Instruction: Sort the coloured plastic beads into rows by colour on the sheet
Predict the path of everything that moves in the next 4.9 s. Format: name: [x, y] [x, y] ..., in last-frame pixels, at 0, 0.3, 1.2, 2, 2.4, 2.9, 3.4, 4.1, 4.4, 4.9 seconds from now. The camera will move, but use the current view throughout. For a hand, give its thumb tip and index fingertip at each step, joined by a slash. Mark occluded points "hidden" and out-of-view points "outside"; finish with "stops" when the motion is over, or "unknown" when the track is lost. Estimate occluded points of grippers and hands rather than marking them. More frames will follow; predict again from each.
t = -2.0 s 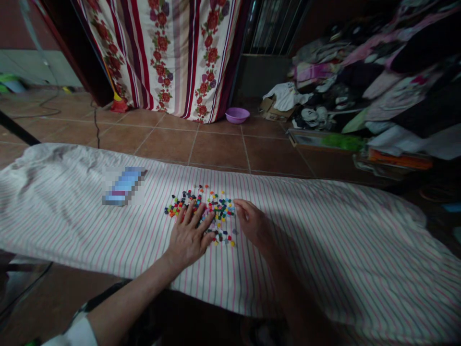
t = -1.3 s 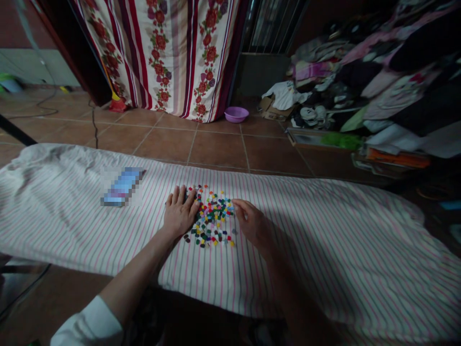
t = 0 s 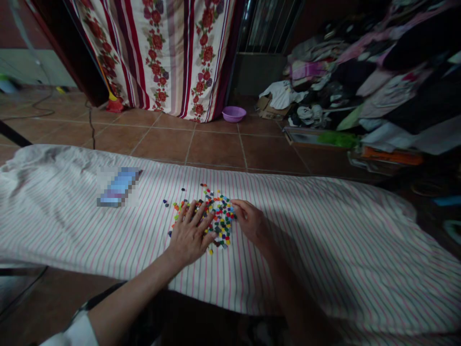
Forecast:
left hand: [214, 235]/[215, 213] [200, 217]/[201, 200] [214, 244]/[219, 220] [196, 232]/[198, 208] [211, 228]/[213, 205] [234, 249]/[235, 225] [251, 238]/[247, 215] [236, 212]/[228, 195] [223, 212]/[218, 196] [177, 212]/[175, 194]
right hand: [237, 206]/[229, 203] [233, 205]/[226, 202] [234, 204]/[227, 199] [232, 205]/[227, 201] [238, 205]/[231, 201] [242, 203]/[235, 200] [248, 203]/[239, 200] [246, 203]/[238, 200] [241, 203]/[234, 201] [231, 203]/[224, 201]

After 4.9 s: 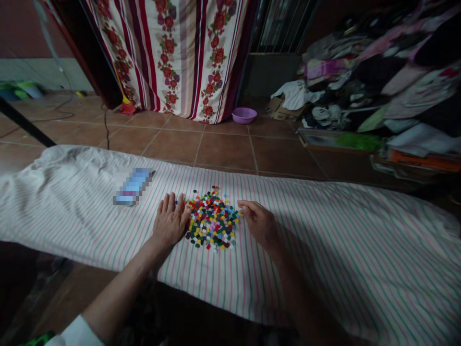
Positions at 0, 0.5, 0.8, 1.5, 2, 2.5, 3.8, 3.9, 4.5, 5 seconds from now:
pile of multicoloured plastic beads: [210, 220] [215, 221] [219, 224] [220, 226] [212, 225] stops
yellow bead: hidden hidden hidden [240, 214] [254, 199] [267, 193] [251, 187] [247, 186] [247, 192] [236, 188]
left hand: [190, 214]/[187, 196] [209, 209]/[209, 193] [220, 198]/[216, 185] [220, 213]/[222, 200] [204, 216]/[206, 203] [200, 214]/[201, 199] [180, 229]/[177, 215] stops
right hand: [245, 207]/[237, 205] [246, 207]/[239, 205] [251, 208]/[243, 206] [245, 216]/[239, 214] [256, 204]/[251, 200] [270, 198]/[267, 193] [254, 190]/[251, 188] [250, 189]/[246, 188] [249, 194]/[245, 192] [238, 192]/[233, 189]

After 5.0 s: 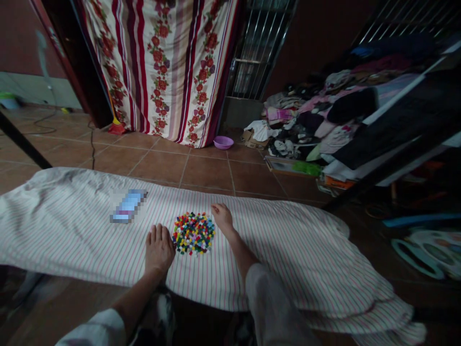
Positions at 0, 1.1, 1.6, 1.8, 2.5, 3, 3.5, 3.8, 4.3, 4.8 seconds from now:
orange bead: hidden [225, 208] [235, 215] [233, 217] [235, 214] stops
right hand: [215, 209]/[211, 207] [224, 208]/[220, 206] [233, 214]/[230, 213] [231, 217]/[228, 216] [234, 213]/[231, 212] [237, 211]/[234, 211] [241, 213]/[236, 210] [224, 217]/[220, 214] [201, 217]/[198, 218] [200, 213]/[197, 215]

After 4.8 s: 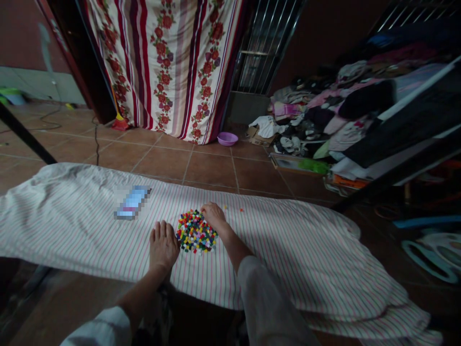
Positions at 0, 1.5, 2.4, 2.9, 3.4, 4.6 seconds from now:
right hand: [204, 211]/[200, 212] [230, 228]/[227, 227] [228, 228]/[225, 225] [204, 234]/[199, 233] [199, 232]/[197, 232] [201, 229]/[198, 231]

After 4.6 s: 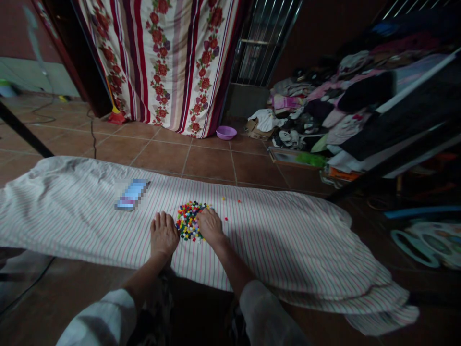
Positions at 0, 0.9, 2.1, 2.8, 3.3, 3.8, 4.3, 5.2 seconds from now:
right hand: [201, 220]/[198, 221] [242, 223]/[241, 224] [209, 226]/[205, 225] [209, 224]/[204, 221] [219, 224]/[211, 222] [214, 225]/[209, 223] [210, 223]/[208, 221] [210, 224]/[207, 220]

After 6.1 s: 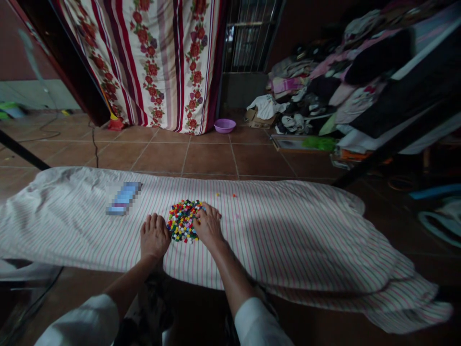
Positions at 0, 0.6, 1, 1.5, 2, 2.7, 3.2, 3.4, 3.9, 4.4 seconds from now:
right hand: [197, 218]/[196, 218] [250, 215]/[248, 214] [253, 219]/[249, 217] [258, 221]/[253, 218] [231, 212]/[226, 209] [211, 217]/[207, 218] [205, 216]/[203, 215] stops

